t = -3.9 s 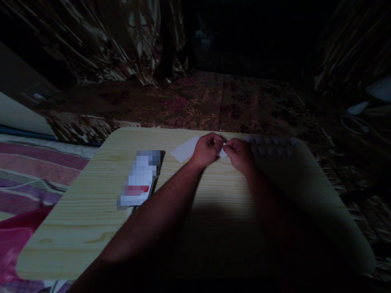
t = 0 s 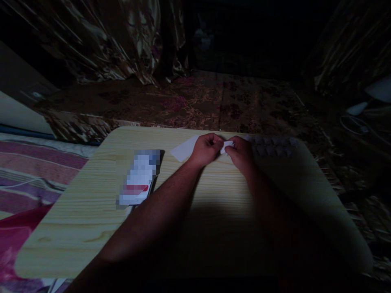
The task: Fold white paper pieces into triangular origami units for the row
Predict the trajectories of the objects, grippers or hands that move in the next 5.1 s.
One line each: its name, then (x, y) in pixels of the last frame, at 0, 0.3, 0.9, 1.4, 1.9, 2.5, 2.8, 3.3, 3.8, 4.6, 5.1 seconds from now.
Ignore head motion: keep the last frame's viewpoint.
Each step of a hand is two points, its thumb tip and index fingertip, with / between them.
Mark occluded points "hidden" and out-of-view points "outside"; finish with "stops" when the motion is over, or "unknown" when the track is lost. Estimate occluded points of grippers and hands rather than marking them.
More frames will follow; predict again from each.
small folded white paper: (227, 146) (227, 146) (226, 146) (226, 144) (223, 142) (220, 136) stops
left hand: (225, 143)/(222, 145) (225, 143)/(222, 145) (224, 142)/(222, 144) (223, 141)/(220, 143) (222, 138)/(218, 141) (223, 141)/(219, 134) (225, 143)/(222, 139) (226, 142)/(222, 143) (225, 143)/(222, 139) stops

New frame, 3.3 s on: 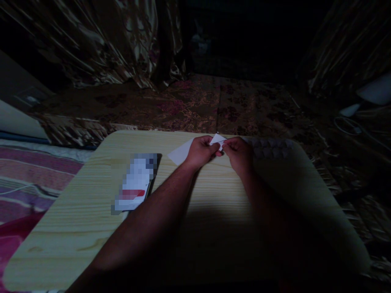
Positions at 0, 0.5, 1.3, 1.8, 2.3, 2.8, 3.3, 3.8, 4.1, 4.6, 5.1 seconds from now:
left hand: (222, 145)/(219, 146) (222, 146)/(218, 142) (220, 144)/(216, 141) (222, 145)/(217, 141) (223, 144)/(218, 142) (225, 144)/(218, 142) (226, 145)/(219, 143) (225, 145)/(219, 143) (224, 145)/(219, 143) (225, 150)/(219, 140) (223, 154)/(217, 139)
right hand: (224, 145)/(224, 144) (222, 147)/(221, 147) (223, 146)/(222, 146) (222, 145)/(222, 149) (222, 145)/(222, 148) (222, 145)/(221, 149) (222, 145)/(222, 150) (222, 145)/(222, 150) (222, 146)/(222, 151) (223, 144)/(223, 149) (223, 147)/(225, 153)

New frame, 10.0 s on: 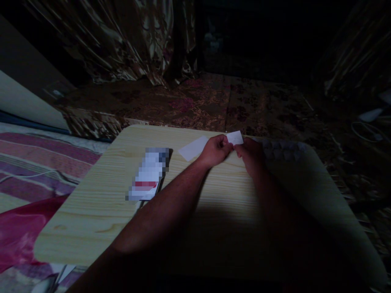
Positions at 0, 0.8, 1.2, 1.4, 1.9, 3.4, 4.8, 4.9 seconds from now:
small folded white paper: (235, 138) (235, 139) (236, 140) (236, 140) (235, 141) (226, 145) (227, 148) (228, 148)
left hand: (234, 145)/(228, 148) (233, 146)/(228, 149) (235, 148)/(230, 151) (235, 148)/(230, 151) (235, 149)/(229, 150) (227, 140)/(226, 137) (231, 142)/(229, 139) (232, 143)/(229, 139)
right hand: (235, 146)/(238, 150) (235, 147)/(236, 150) (234, 146)/(237, 150) (234, 145)/(237, 149) (239, 139)/(239, 144) (230, 148)/(232, 142) (230, 145)/(231, 146) (231, 144)/(232, 146)

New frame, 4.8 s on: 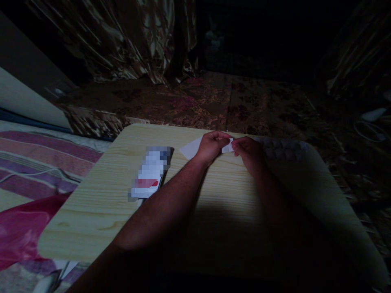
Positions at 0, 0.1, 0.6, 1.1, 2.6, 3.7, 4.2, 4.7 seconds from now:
small folded white paper: (229, 146) (229, 147) (230, 148) (231, 148) (234, 150) (233, 154) stops
left hand: (232, 141)/(230, 138) (233, 142)/(231, 138) (232, 144)/(231, 139) (233, 147)/(232, 139) (235, 150)/(232, 142) (233, 144)/(230, 148) stops

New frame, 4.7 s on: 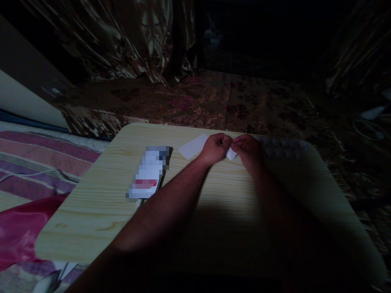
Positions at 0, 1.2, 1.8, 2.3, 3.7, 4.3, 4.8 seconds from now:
small folded white paper: (232, 153) (231, 149) (233, 147) (233, 148) (233, 151) (233, 144) (234, 146)
right hand: (232, 146)/(234, 142) (230, 146)/(231, 150) (230, 148)/(232, 151) (231, 148)/(232, 149) (234, 144)/(234, 146) (229, 147)/(232, 150) (230, 148)/(233, 150)

